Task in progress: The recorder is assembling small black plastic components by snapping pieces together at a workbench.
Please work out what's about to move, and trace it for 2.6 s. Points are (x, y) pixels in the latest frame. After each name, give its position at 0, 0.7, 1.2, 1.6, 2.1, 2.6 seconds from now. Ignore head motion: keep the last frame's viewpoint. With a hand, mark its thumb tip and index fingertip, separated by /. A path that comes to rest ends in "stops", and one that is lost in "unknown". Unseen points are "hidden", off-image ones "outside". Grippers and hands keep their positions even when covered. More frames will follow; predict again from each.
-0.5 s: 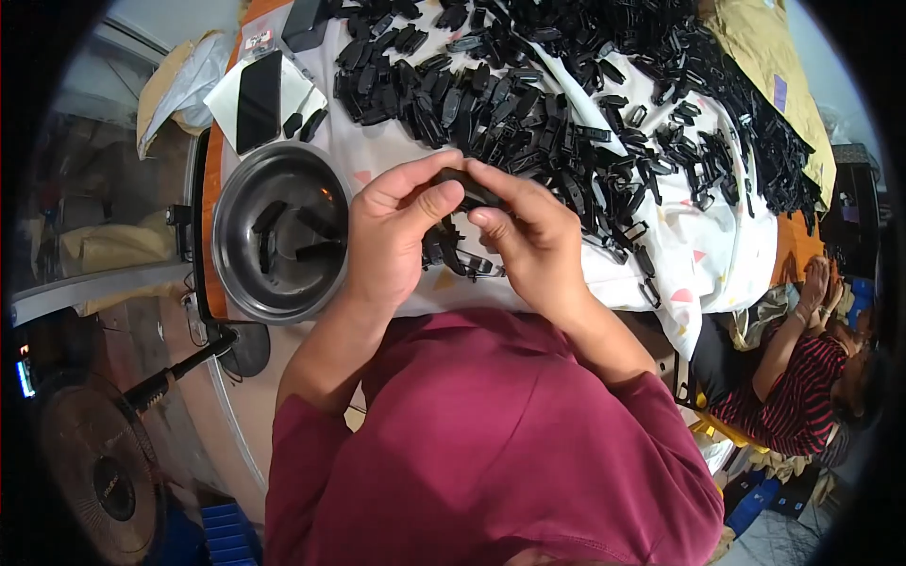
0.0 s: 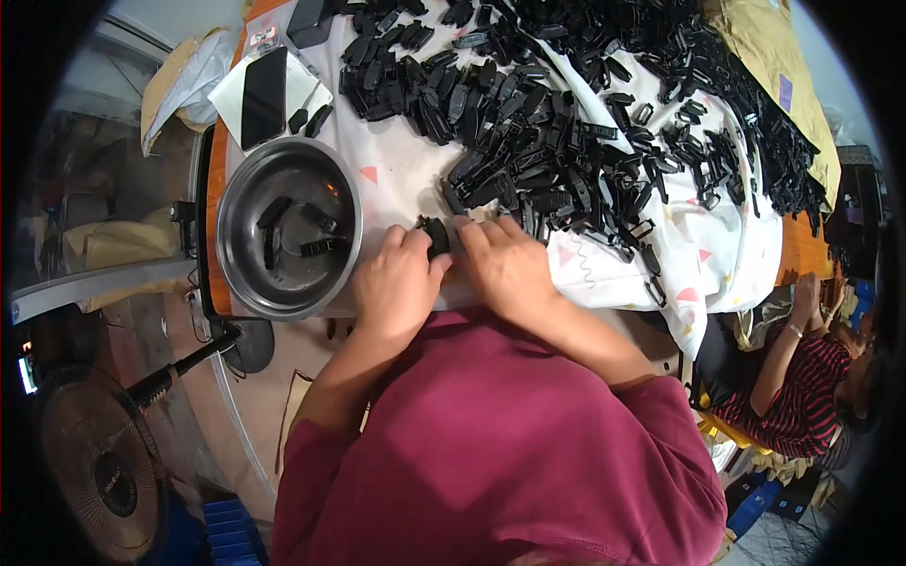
assembled black plastic component: (435, 235) hidden hidden hidden hidden (444, 202)
black plastic shell piece: hidden (473, 216) (480, 215) (492, 220) (510, 227) (498, 242)
small black plastic clip frame: (488, 245) (495, 223) (500, 217) (513, 222) (529, 228) hidden
left hand: (442, 257)/(423, 246) (461, 207)/(475, 198) (485, 239)/(478, 194) (490, 252)/(498, 210) (509, 250)/(509, 200) (496, 242)/(506, 218)
right hand: (470, 254)/(464, 222) (522, 223)/(506, 219) (519, 226)/(513, 188) (529, 246)/(521, 210) (542, 244)/(539, 206) (505, 265)/(520, 227)

